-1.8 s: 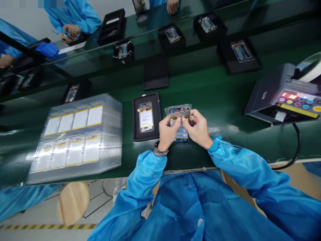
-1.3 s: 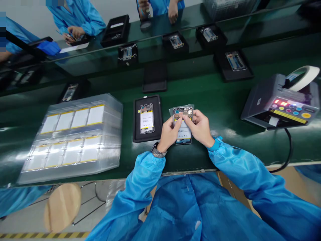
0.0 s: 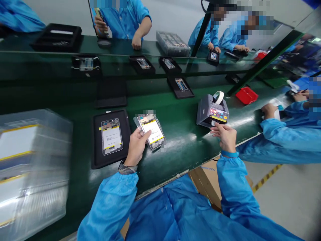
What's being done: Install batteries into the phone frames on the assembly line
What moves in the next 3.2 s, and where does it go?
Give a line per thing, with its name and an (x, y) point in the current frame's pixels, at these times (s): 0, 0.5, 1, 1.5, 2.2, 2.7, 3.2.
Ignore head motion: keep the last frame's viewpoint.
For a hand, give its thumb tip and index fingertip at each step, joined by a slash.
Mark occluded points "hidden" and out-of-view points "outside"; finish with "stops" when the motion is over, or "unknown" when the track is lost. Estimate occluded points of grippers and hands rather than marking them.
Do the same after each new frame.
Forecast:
small piece of white tape: (213, 123) (213, 124) (164, 139) (161, 139) (162, 141) hidden hidden
left hand: (154, 130)/(149, 125) (154, 131)/(151, 125) (155, 131)/(151, 125) (154, 131)/(151, 125) (153, 131)/(151, 126) (152, 131)/(149, 124) (147, 131)/(144, 124)
right hand: (214, 122)/(214, 126) (215, 126)/(215, 127) (164, 139)/(168, 141) (161, 138)/(165, 141) (160, 140)/(166, 135) (156, 137)/(159, 139) (152, 143)/(151, 138)

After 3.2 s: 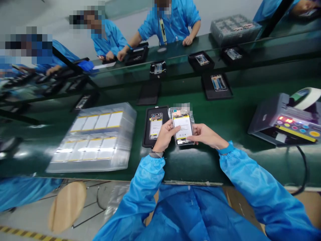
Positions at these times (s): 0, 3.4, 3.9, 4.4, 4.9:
phone frame with battery and clear film: (183, 126) (130, 94) stops
phone frame with blue strips: (218, 82) (201, 84) (200, 83) (205, 86) (201, 115)
white battery with yellow edges: hidden hidden hidden (105, 118) (152, 115)
left hand: (183, 128)/(181, 121) (122, 121)/(117, 118) (128, 113)/(119, 113) (117, 105)/(108, 112) (146, 106)/(160, 107)
right hand: (185, 140)/(185, 135) (195, 80)/(208, 75) (202, 85)/(204, 83) (208, 92)/(209, 89) (203, 120)/(206, 116)

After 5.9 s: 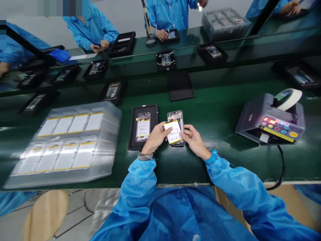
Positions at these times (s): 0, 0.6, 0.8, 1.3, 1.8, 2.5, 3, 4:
phone frame with blue strips: (176, 127) (174, 128) (176, 128) (184, 134) (182, 134) (181, 135) (182, 138) (183, 131)
white battery with yellow edges: (173, 132) (174, 131) (176, 131) (184, 137) (182, 138) (182, 139) (183, 142) (184, 134)
left hand: (176, 128)/(173, 127) (174, 126)/(165, 118) (173, 125)/(165, 117) (185, 131)/(180, 133) (183, 129)/(183, 129) (183, 129)/(181, 133) (184, 131)/(182, 134) (185, 132)/(183, 127)
right hand: (180, 133)/(182, 129) (178, 136)/(181, 129) (180, 135)/(182, 128) (184, 128)/(186, 126) (183, 129)/(184, 127) (183, 130)/(183, 129) (182, 130)/(185, 132) (266, 137)/(267, 141)

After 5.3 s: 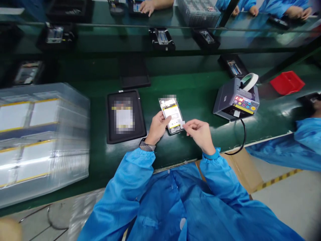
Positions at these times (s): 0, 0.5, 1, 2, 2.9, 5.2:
phone frame with blue strips: (172, 115) (171, 115) (172, 116) (158, 107) (117, 68) (77, 66)
white battery with yellow edges: (173, 117) (173, 117) (173, 118) (159, 109) (117, 69) (78, 68)
left hand: (175, 116)/(171, 111) (174, 115)/(171, 111) (174, 115)/(172, 111) (160, 109)/(157, 104) (117, 61)/(113, 63) unknown
right hand: (183, 125)/(185, 127) (179, 124)/(182, 127) (177, 127)/(183, 122) (161, 117)/(165, 116) (163, 111)/(163, 117) unknown

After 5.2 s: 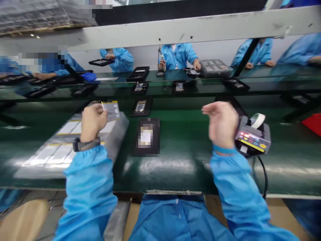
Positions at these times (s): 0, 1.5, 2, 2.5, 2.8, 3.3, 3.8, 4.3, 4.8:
phone frame with blue strips: hidden (212, 106) (205, 105) (203, 100) (171, 119) (163, 137) (169, 135) (170, 139) (171, 140)
white battery with yellow edges: hidden (167, 135) (166, 136) (166, 134) (161, 131) (166, 139) (169, 140) (170, 145) (170, 147)

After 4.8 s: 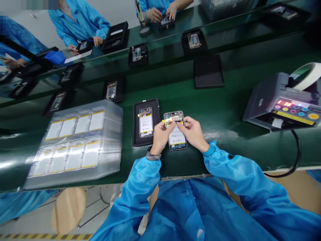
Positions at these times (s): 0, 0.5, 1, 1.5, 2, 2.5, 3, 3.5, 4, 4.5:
phone frame with blue strips: (176, 131) (175, 132) (176, 133) (178, 130) (188, 122) (185, 122) (184, 123) (182, 125) stops
white battery with yellow edges: (176, 135) (176, 136) (177, 137) (178, 133) (187, 125) (185, 124) (185, 124) (183, 126) stops
small piece of white tape: (277, 123) (277, 123) (277, 123) (277, 123) (277, 123) (277, 123) (276, 124) (278, 124) (277, 128) (193, 135)
left hand: (176, 123)/(175, 121) (175, 123)/(173, 121) (177, 125)/(173, 123) (176, 124)/(174, 119) (185, 133)/(183, 126) (186, 133)/(183, 126) (186, 133)/(184, 121) (182, 129)/(182, 122) (182, 129)/(180, 122) (185, 131)/(182, 123)
right hand: (176, 123)/(179, 125) (175, 124)/(179, 126) (174, 125)/(178, 126) (179, 121)/(181, 121) (189, 110)/(192, 114) (271, 123)/(269, 127) (277, 119)/(276, 127) (277, 125)/(278, 128) (276, 130)/(281, 133) (192, 136)/(196, 138)

